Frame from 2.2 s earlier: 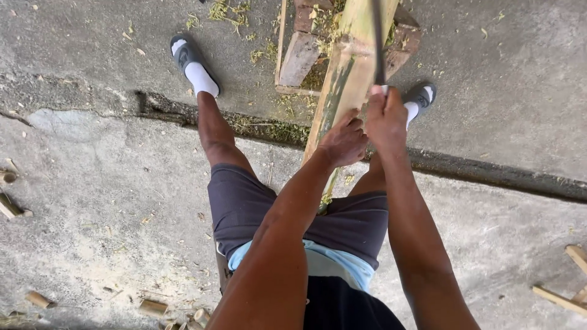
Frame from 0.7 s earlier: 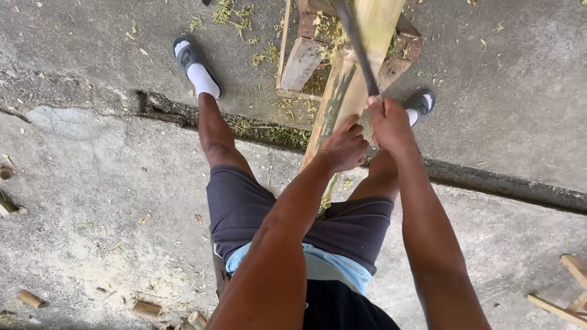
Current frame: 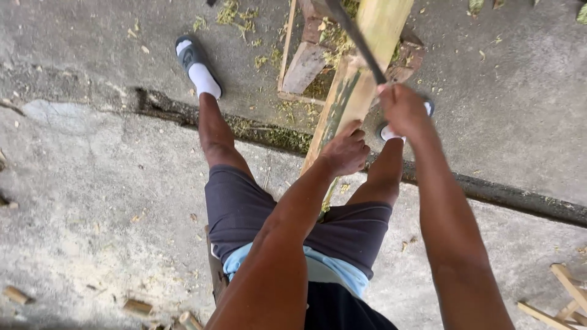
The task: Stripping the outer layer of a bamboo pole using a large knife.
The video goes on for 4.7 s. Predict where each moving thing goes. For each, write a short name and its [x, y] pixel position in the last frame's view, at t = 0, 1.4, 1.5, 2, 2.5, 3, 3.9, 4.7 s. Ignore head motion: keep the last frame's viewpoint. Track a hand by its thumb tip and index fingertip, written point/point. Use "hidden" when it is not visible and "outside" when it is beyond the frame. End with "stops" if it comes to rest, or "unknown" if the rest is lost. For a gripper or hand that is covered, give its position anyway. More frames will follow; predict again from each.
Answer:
large knife with black handle: [362, 48] [368, 40] [390, 30] [362, 45] [367, 48] [393, 37] [385, 46] [355, 56]
left hand: [365, 158]/[353, 152] [368, 156]/[358, 153] [368, 157]/[358, 154] [367, 159]/[359, 155] [367, 156]/[356, 152] [366, 157]/[362, 140] [363, 151]/[358, 134] [365, 149]/[366, 129]
right hand: [383, 85]/[385, 105] [394, 76]/[396, 96] [402, 63]/[403, 84] [387, 78]/[392, 98] [380, 92]/[379, 107] [392, 77]/[390, 91] [380, 92]/[380, 97] [362, 103]/[364, 110]

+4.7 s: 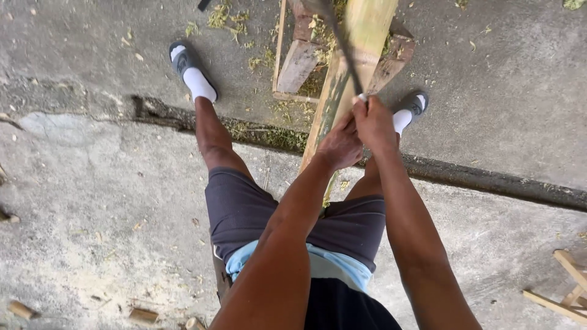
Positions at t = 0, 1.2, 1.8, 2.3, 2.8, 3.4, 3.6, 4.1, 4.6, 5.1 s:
large knife with black handle: [349, 57] [334, 105] [363, 87] [356, 86] [363, 55] [368, 51] [358, 60] [384, 61] [363, 69] [389, 59]
left hand: [364, 147]/[364, 127] [364, 151]/[354, 145] [366, 151]/[354, 145] [366, 152]/[353, 145] [363, 150]/[354, 143] [363, 152]/[353, 144] [362, 151]/[351, 144] [361, 152]/[351, 142] [361, 146]/[359, 137] [357, 150]/[352, 143]
right hand: [358, 102]/[360, 109] [367, 126]/[388, 119] [395, 108]/[424, 108] [391, 111]/[419, 111] [373, 93]/[370, 100] [379, 84]/[375, 96] [372, 97]/[369, 108] [377, 99]/[376, 109] [366, 113]/[372, 117] [376, 100]/[381, 104]

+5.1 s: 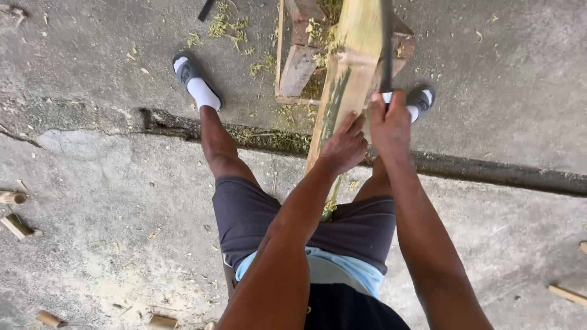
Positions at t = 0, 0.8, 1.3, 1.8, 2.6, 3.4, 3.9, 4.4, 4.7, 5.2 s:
large knife with black handle: [387, 53] [350, 58] [357, 72] [379, 86] [372, 105] [375, 55] [370, 88] [370, 67] [370, 64] [368, 58]
right hand: [376, 96]/[382, 100] [360, 104]/[370, 107] [372, 113]/[387, 103] [417, 109]/[451, 108] [419, 100]/[452, 92] [413, 79]/[451, 73] [410, 97]/[443, 94] [408, 90]/[442, 88] [415, 94]/[439, 82] [414, 87]/[431, 83]

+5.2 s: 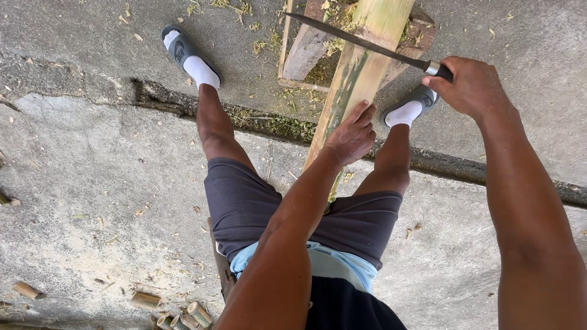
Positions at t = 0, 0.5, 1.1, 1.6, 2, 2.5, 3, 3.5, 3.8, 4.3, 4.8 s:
large knife with black handle: [378, 49] [386, 55] [376, 82] [389, 86] [413, 67] [411, 67] [408, 62] [407, 75] [406, 65] [410, 62] [423, 54]
right hand: [423, 83]/[440, 80] [424, 100]/[456, 100] [420, 105]/[451, 105] [439, 114]/[472, 114] [451, 109]/[486, 108] [449, 108]/[484, 110] [449, 105]/[484, 102] [442, 105]/[474, 104] [446, 106]/[477, 104] [447, 106]/[479, 108] [454, 101]/[486, 102]

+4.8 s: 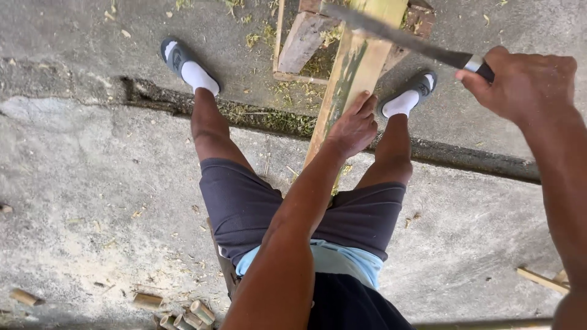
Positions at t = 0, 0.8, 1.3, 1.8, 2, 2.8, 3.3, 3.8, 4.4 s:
large knife with black handle: [420, 47] [409, 55] [401, 65] [382, 82] [370, 92] [421, 41] [394, 49] [390, 64] [381, 59]
thick bamboo pole: [358, 70] [353, 70] [350, 73] [349, 71] [352, 66] [355, 71] [352, 71] [355, 89] [356, 73]
left hand: [368, 132]/[360, 129] [364, 132]/[357, 128] [363, 132]/[352, 128] [363, 132]/[354, 127] [364, 131]/[355, 126] [366, 130]/[356, 127] [367, 132]/[355, 128] [357, 130]/[324, 98] [359, 137]/[362, 118]
right hand: [452, 94]/[484, 94] [443, 99]/[473, 100] [435, 97]/[466, 94] [425, 101]/[454, 104] [417, 107]/[444, 104] [443, 78]/[473, 81] [421, 89]/[451, 93] [421, 96]/[453, 98] [397, 100]/[416, 104]

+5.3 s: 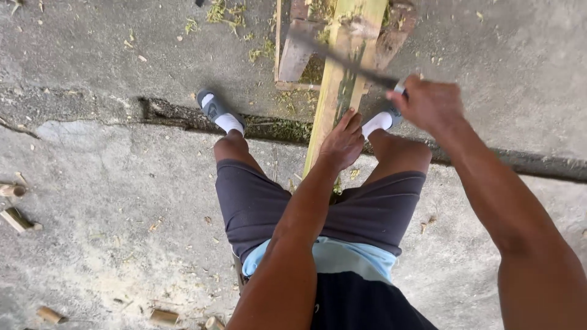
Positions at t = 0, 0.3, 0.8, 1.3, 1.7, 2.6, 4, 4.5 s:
large knife with black handle: [360, 71] [351, 89] [362, 68] [380, 43] [354, 69] [371, 65] [361, 100] [353, 93]
right hand: [393, 94]/[420, 97] [392, 93]/[418, 94] [396, 89]/[421, 87] [412, 78]/[426, 73] [403, 80]/[414, 73] [398, 98]/[430, 103] [405, 108]/[433, 106] [386, 116]/[412, 120]

